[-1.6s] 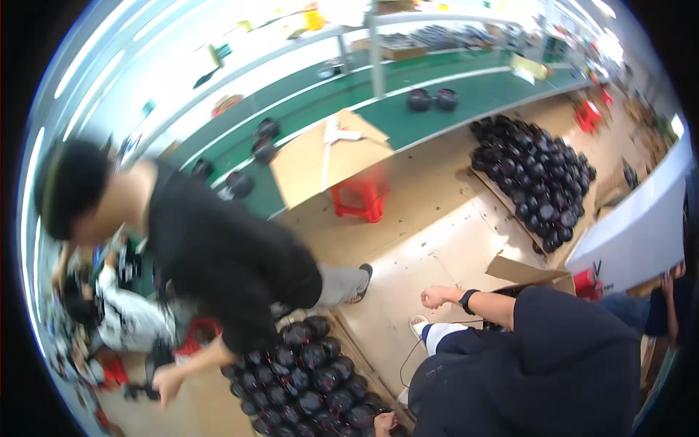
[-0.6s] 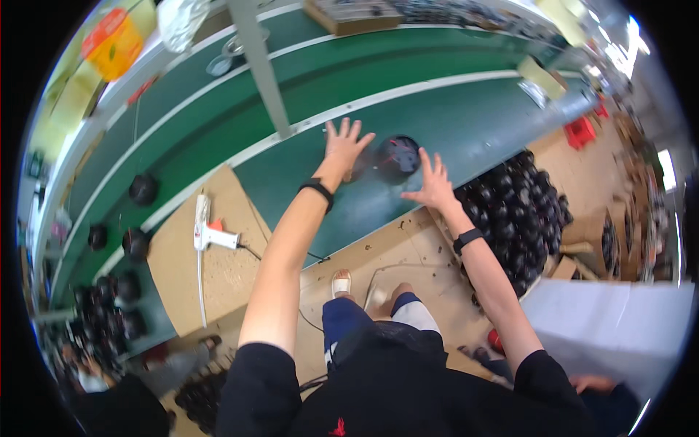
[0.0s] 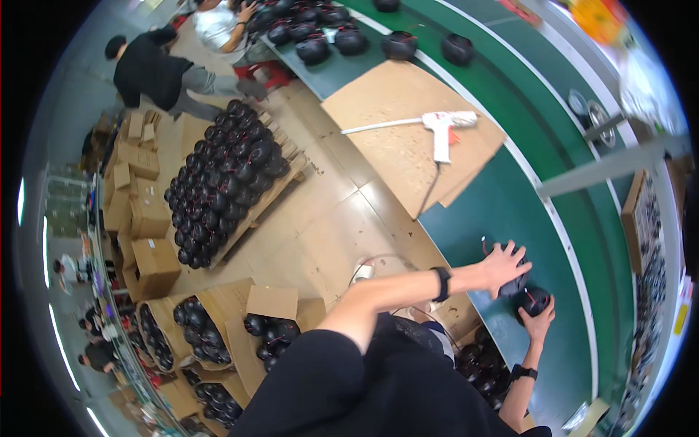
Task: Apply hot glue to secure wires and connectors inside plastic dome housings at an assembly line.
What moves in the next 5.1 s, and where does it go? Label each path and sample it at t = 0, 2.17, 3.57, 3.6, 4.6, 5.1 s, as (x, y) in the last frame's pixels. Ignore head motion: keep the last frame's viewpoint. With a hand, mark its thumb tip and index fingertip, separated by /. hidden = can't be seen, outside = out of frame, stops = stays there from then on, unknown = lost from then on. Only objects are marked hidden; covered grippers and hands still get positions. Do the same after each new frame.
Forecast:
black plastic dome housing: (511, 282) (236, 142) stops
black plastic dome housing: (534, 302) (247, 129) stops
left hand: (490, 296)/(527, 264) (240, 147)/(231, 136) (241, 151)/(233, 135) (241, 151)/(232, 135) (239, 148)/(231, 135) (238, 152)/(238, 131)
right hand: (522, 311)/(554, 295) (253, 136)/(241, 125) (254, 135)/(243, 122) (254, 135)/(242, 122) (249, 136)/(241, 121) (256, 136)/(247, 121)

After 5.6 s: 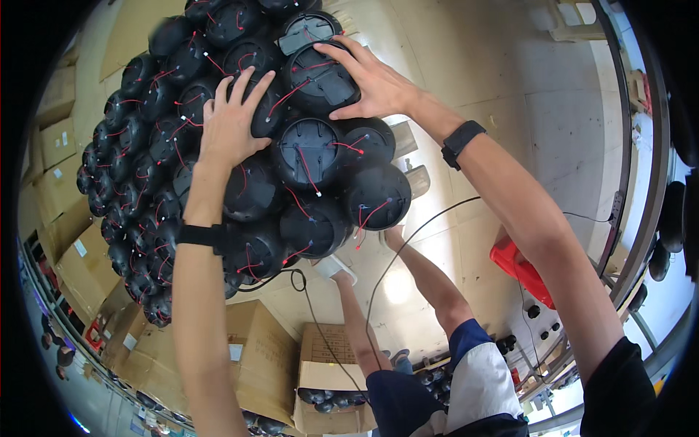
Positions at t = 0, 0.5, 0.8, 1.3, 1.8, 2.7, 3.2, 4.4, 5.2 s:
black plastic dome housing: (259, 107) (252, 103) (252, 111) (248, 114) (245, 113) hidden hidden hidden hidden
black plastic dome housing: (320, 80) (313, 79) (311, 78) (303, 79) (310, 91) hidden hidden hidden hidden
white hot glue gun: hidden hidden hidden hidden hidden (638, 357) (612, 342) (567, 404) (607, 378)
black plastic dome housing: hidden hidden hidden hidden hidden (624, 313) (624, 313) (618, 343) (595, 346)
left hand: (256, 139)/(271, 71) (252, 135)/(251, 66) (243, 147)/(252, 76) (245, 147)/(247, 77) (242, 130)/(239, 70) (522, 298)/(511, 295) (611, 339)/(609, 333) (607, 355)/(633, 338) (602, 356)/(613, 332)
right hand: (335, 111)/(317, 46) (323, 106)/(304, 44) (322, 107)/(302, 46) (314, 104)/(291, 41) (307, 102)/(289, 29) (584, 319)/(574, 316) (577, 343)/(591, 342) (547, 396)/(547, 391) (584, 392)/(582, 382)

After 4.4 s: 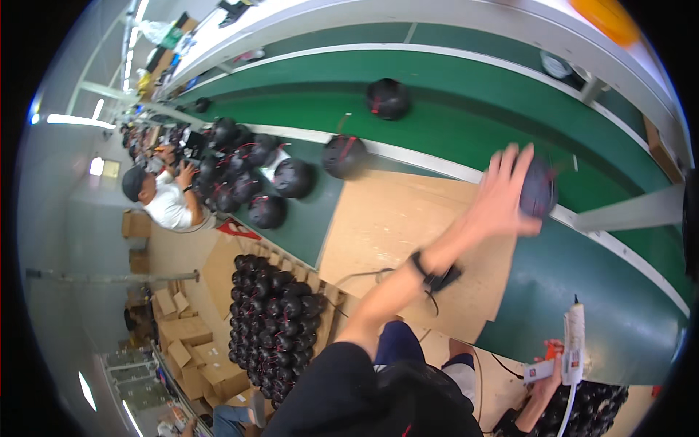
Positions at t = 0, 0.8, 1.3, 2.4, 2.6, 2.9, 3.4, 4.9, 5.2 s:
white hot glue gun: (572, 350) (459, 284) (425, 323) (416, 316) (418, 316) (416, 314) (442, 331) (418, 344) (425, 349)
black plastic dome housing: (533, 188) (396, 278) (395, 278) (389, 281) (389, 264) (390, 267) stops
left hand: (532, 227)/(524, 149) (374, 285)/(373, 256) (405, 254)/(407, 250) (389, 252)/(391, 246) (370, 278)/(378, 272) (363, 288)/(371, 285) (380, 305)/(380, 298) (381, 282)/(379, 271) (378, 287)/(377, 276)
right hand: (557, 353)/(556, 346) (467, 331)/(470, 318) (429, 358)/(440, 351) (411, 341)/(423, 331) (413, 340)/(423, 330) (412, 338)/(421, 329) (415, 375)/(439, 355) (413, 356)/(423, 348) (418, 359)/(428, 350)

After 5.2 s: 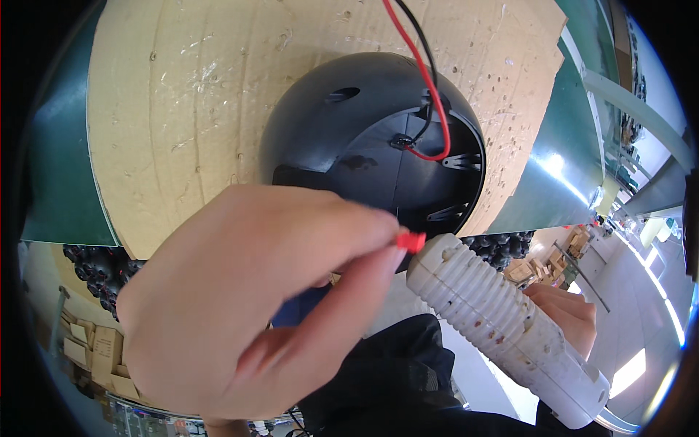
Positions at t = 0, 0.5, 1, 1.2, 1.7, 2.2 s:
white hot glue gun: (508, 326) (510, 322) (506, 334) (545, 325) (566, 253) (546, 259)
black plastic dome housing: (374, 158) (371, 164) (358, 172) (421, 161) (515, 151) (585, 150)
left hand: (353, 249)/(364, 230) (366, 347)/(382, 333) (338, 325)/(359, 315) (354, 267)/(357, 115) (450, 204)/(483, 58) (567, 131)/(579, 73)
right hand: (502, 348)/(511, 324) (504, 346)/(513, 321) (506, 369)/(515, 341) (528, 375)/(540, 341) (553, 263)/(551, 244) (534, 272)/(535, 253)

